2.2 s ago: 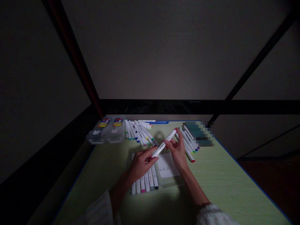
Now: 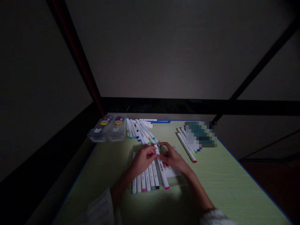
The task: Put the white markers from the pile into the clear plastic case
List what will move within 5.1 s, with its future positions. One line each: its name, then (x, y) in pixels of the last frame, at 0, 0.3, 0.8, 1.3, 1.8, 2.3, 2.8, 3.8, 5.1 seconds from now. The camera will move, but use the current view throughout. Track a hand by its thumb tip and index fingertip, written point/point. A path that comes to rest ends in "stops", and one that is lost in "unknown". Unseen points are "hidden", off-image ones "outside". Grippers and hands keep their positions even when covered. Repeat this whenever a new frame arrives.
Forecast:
white marker with pink ends: (162, 167) (162, 167) (162, 167) (162, 166) (161, 166) (162, 166) (161, 165) (157, 160) (189, 141)
left hand: (155, 155)/(158, 151) (155, 155)/(159, 153) (155, 154)/(161, 154) (155, 154)/(161, 154) (155, 154)/(161, 154) (155, 154)/(162, 155) (154, 151)/(157, 145) (147, 141)/(146, 139) (147, 143)/(144, 140)
right hand: (157, 156)/(159, 147) (157, 156)/(160, 147) (157, 156)/(161, 148) (157, 156)/(160, 147) (157, 156)/(158, 144) (157, 156)/(158, 144) (158, 155)/(158, 143) (155, 157)/(154, 148) (193, 149)/(194, 150)

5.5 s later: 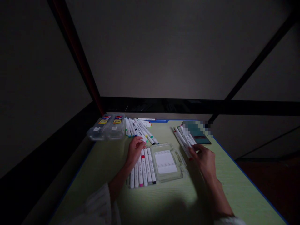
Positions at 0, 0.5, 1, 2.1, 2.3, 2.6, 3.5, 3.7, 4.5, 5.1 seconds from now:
right hand: (189, 147)/(191, 148) (191, 149)/(191, 150) (191, 149)/(191, 149) (189, 149)/(191, 149) (187, 148)/(190, 149) (182, 150)/(185, 153) (184, 150)/(187, 156) (183, 149)/(187, 155) (172, 150)/(173, 153) (154, 146)/(157, 141)

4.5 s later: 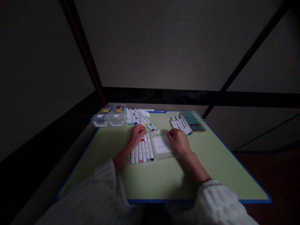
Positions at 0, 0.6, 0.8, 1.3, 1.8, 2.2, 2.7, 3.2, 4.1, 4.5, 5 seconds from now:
white marker with pale ends: hidden (148, 120) (148, 120) (148, 120) (148, 120) (151, 122) (154, 123) (157, 124) (159, 123) (161, 119) (153, 119)
left hand: (146, 130)/(145, 129) (146, 131)/(146, 129) (146, 131)/(146, 129) (146, 132)/(146, 129) (147, 131)/(147, 129) (147, 131)/(147, 130) (148, 133)/(148, 132) (150, 138)/(152, 132) (138, 130)/(140, 127) (131, 126)/(133, 123) (133, 126)/(134, 118)
right hand: (169, 134)/(169, 137) (152, 130)/(155, 127) (151, 131)/(154, 129) (151, 133)/(154, 131) (152, 132)/(154, 132) (154, 131)/(156, 132) (156, 130)/(157, 133) (159, 129)/(158, 131) (166, 129)/(161, 130) (169, 126)/(163, 124) (162, 127)/(160, 125)

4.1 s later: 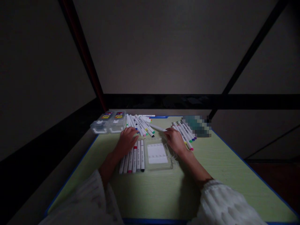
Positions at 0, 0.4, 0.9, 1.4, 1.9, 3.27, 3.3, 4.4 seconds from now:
white marker with pale ends: (159, 128) (161, 124) (153, 124) (145, 131) (151, 130) (158, 132) (158, 133) (151, 154)
left hand: (138, 136)/(139, 133) (131, 131)/(133, 129) (132, 132)/(134, 123) (132, 131)/(136, 126) (137, 135)/(139, 131) (147, 146)/(152, 135) (148, 147)/(152, 135) (142, 143)/(148, 137)
right hand: (167, 135)/(162, 136) (170, 132)/(164, 129) (162, 132)/(160, 131) (159, 136)/(158, 134) (164, 129)/(164, 125) (157, 133)/(157, 133) (157, 133)/(157, 133) (147, 149)/(153, 143)

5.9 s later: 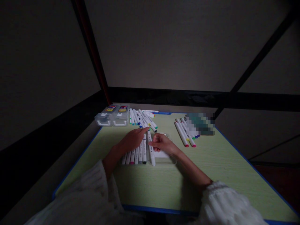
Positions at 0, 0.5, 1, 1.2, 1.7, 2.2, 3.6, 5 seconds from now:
white marker with pale ends: (151, 148) (151, 148) (151, 148) (151, 148) (151, 148) (152, 144) (167, 129) (188, 129)
right hand: (147, 144)/(155, 142) (146, 143)/(155, 142) (146, 144)/(155, 142) (146, 144)/(155, 142) (146, 145)/(154, 144) (148, 140)/(155, 141) (164, 128)/(168, 126) (188, 130)/(189, 129)

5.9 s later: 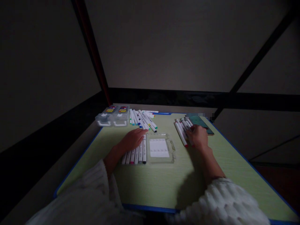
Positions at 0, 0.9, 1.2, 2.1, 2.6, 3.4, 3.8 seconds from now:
left hand: (143, 137)/(148, 131) (143, 137)/(148, 132) (143, 137)/(148, 132) (143, 137)/(148, 132) (143, 137)/(148, 132) (142, 136)/(147, 134) (142, 137)/(145, 138)
right hand: (188, 131)/(190, 130) (188, 131)/(189, 130) (188, 131)/(190, 130) (188, 129)/(190, 129) (185, 126)/(185, 126) (175, 127)/(174, 129) (169, 130)/(169, 130)

